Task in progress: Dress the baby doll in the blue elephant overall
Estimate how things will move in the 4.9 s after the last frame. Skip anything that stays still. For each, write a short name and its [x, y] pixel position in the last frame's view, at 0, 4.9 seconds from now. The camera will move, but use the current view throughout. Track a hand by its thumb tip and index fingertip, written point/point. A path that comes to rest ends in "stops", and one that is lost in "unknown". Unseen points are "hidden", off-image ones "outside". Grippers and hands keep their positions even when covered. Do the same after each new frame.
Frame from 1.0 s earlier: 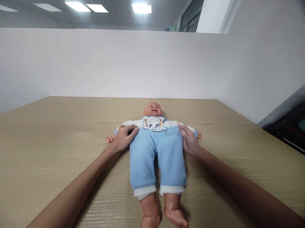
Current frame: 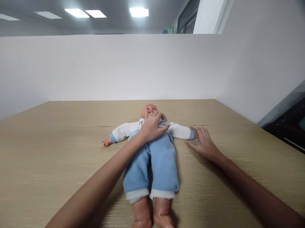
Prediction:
right hand: [186, 140]/[189, 128] [166, 143]/[168, 141]

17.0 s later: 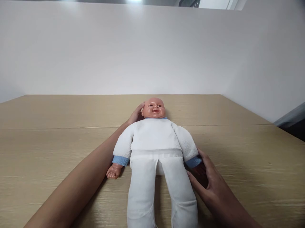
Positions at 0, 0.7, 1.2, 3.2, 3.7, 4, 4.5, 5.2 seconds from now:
blue elephant overall: hidden hidden hidden outside hidden hidden hidden [173, 204]
left hand: [146, 103]/[152, 103] [147, 105]/[155, 109] [147, 106]/[155, 111] outside unknown

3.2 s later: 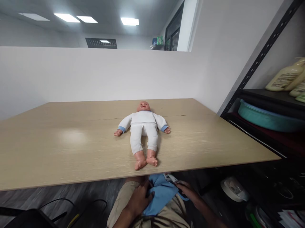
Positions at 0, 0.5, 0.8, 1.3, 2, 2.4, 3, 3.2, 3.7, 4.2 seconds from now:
blue elephant overall: [161, 192] [153, 203] [164, 198] [149, 134] [144, 124] [145, 121] [145, 120] [146, 120] [146, 115] [145, 132]
left hand: [154, 193]/[154, 188] [140, 220]/[145, 209] [143, 177]/[148, 140] [142, 123]/[144, 121] [138, 116]/[140, 115] [134, 124]/[136, 120] [129, 127]/[138, 122] [133, 121]/[133, 119] [138, 118]/[142, 116] [139, 136]/[142, 128]
right hand: [175, 179]/[174, 183] [163, 184]/[159, 179] [154, 145]/[153, 149] [159, 126]/[150, 118] [151, 129]/[143, 126] [152, 119]/[144, 110] [152, 121]/[143, 119] [152, 124]/[143, 126] [150, 119]/[144, 116] [146, 133]/[146, 131]

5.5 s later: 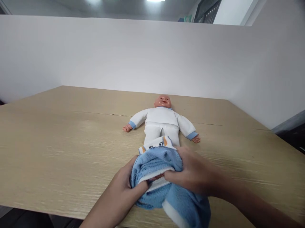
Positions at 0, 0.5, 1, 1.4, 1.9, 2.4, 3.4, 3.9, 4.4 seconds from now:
blue elephant overall: [164, 179] [163, 189] [164, 178] [161, 162] [164, 165] [167, 168] [174, 168] stops
left hand: [150, 178]/[153, 161] [147, 190]/[148, 171] [149, 180]/[145, 166] [143, 157]/[144, 154] [145, 161]/[146, 149] [166, 155]/[165, 138] [178, 161]/[181, 156] [177, 165]/[180, 158] [177, 165]/[181, 165]
right hand: [165, 173]/[169, 173] [159, 180]/[154, 165] [163, 179]/[160, 157] [162, 166]/[158, 157] [173, 168]/[163, 144] [185, 167]/[170, 148] [196, 175]/[184, 171] [201, 194]/[187, 184] [196, 172]/[179, 167]

